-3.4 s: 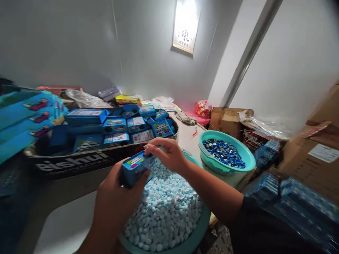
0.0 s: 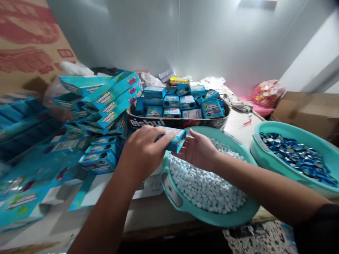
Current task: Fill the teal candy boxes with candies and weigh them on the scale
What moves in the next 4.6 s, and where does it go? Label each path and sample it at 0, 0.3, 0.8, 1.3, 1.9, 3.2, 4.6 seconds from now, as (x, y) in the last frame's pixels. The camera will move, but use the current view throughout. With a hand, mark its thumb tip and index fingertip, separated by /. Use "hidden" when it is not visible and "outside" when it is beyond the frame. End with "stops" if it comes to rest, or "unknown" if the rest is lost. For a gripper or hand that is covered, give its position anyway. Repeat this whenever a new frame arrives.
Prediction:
teal candy box: (171, 139) (183, 136) (147, 144) (137, 154) (137, 154) (133, 158) (133, 157)
left hand: (166, 146)/(176, 136) (183, 149)/(197, 150) (151, 152)/(145, 142) (110, 156)/(112, 142) (92, 156)/(111, 142) (121, 155)/(112, 142) (84, 165)/(97, 155)
right hand: (187, 131)/(177, 135) (191, 132)/(181, 132) (186, 130)/(179, 135) (183, 151)/(178, 148) (179, 163)/(176, 158) (144, 144)/(143, 148) (186, 170)/(178, 167)

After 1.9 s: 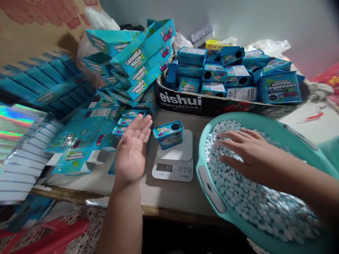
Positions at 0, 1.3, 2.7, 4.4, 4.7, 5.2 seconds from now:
teal candy box: (169, 135) (166, 140) (168, 140) (154, 139) (168, 141) (168, 140)
left hand: (126, 133)/(144, 116) (155, 135)/(143, 117) (117, 141)/(130, 130) (149, 136)/(140, 122) (162, 141)/(162, 124) (154, 135)/(154, 120)
right hand: (220, 157)/(213, 149) (181, 126)/(180, 130) (224, 165)/(214, 159) unknown

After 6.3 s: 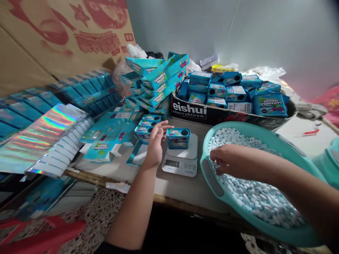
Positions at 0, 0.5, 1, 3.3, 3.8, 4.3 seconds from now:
teal candy box: (178, 138) (178, 138) (181, 136) hidden hidden (139, 141)
left hand: (162, 128)/(167, 123) (163, 128)/(170, 123) (194, 139)/(190, 127) unknown
right hand: (220, 170)/(218, 166) (220, 153)/(222, 158) (222, 161)/(224, 166) unknown

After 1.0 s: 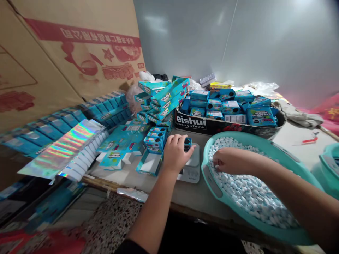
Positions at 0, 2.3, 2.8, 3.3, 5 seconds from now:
teal candy box: (184, 145) hidden hidden (147, 150) (147, 150)
teal candy box: hidden hidden hidden (255, 187) (230, 134)

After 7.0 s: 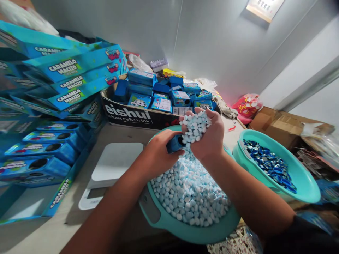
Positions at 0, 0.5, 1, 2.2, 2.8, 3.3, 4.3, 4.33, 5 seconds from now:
teal candy box: (176, 143) (175, 144) (175, 143) (174, 145) (172, 142) (173, 140) (177, 141) (176, 141) (172, 137)
handful of white and blue candies: hidden (193, 130) (191, 132) (188, 136) (184, 129) (186, 136) hidden hidden hidden
left hand: (181, 150)/(185, 136) (181, 150)/(185, 137) (182, 151)/(184, 134) (185, 149)/(185, 137) (187, 145)/(180, 137) (184, 139)/(178, 132) (184, 144)/(181, 124) (184, 144)/(181, 124) (176, 135)/(170, 127)

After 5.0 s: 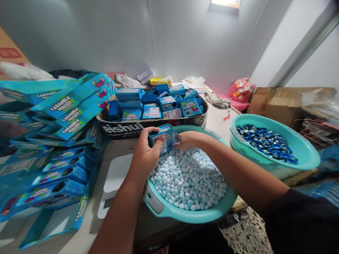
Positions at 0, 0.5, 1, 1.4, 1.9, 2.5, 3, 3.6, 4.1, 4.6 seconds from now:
teal candy box: (162, 140) (162, 141) (166, 142) (170, 141) (171, 142) (172, 146) stops
handful of white and blue candies: hidden hidden (178, 148) (179, 146) (180, 142) (174, 125) stops
left hand: (164, 137)/(158, 131) (165, 137)/(158, 131) (166, 143)/(161, 128) (170, 145)/(165, 129) (170, 146)/(165, 130) (178, 150)/(177, 139) stops
right hand: (172, 144)/(180, 144) (171, 160)/(171, 157) (178, 156)/(179, 157) (174, 156)/(175, 157) (171, 156)/(176, 156) (164, 111)/(173, 120) (168, 109)/(174, 118) (166, 107)/(175, 120) (167, 110)/(175, 120) (168, 110)/(176, 119)

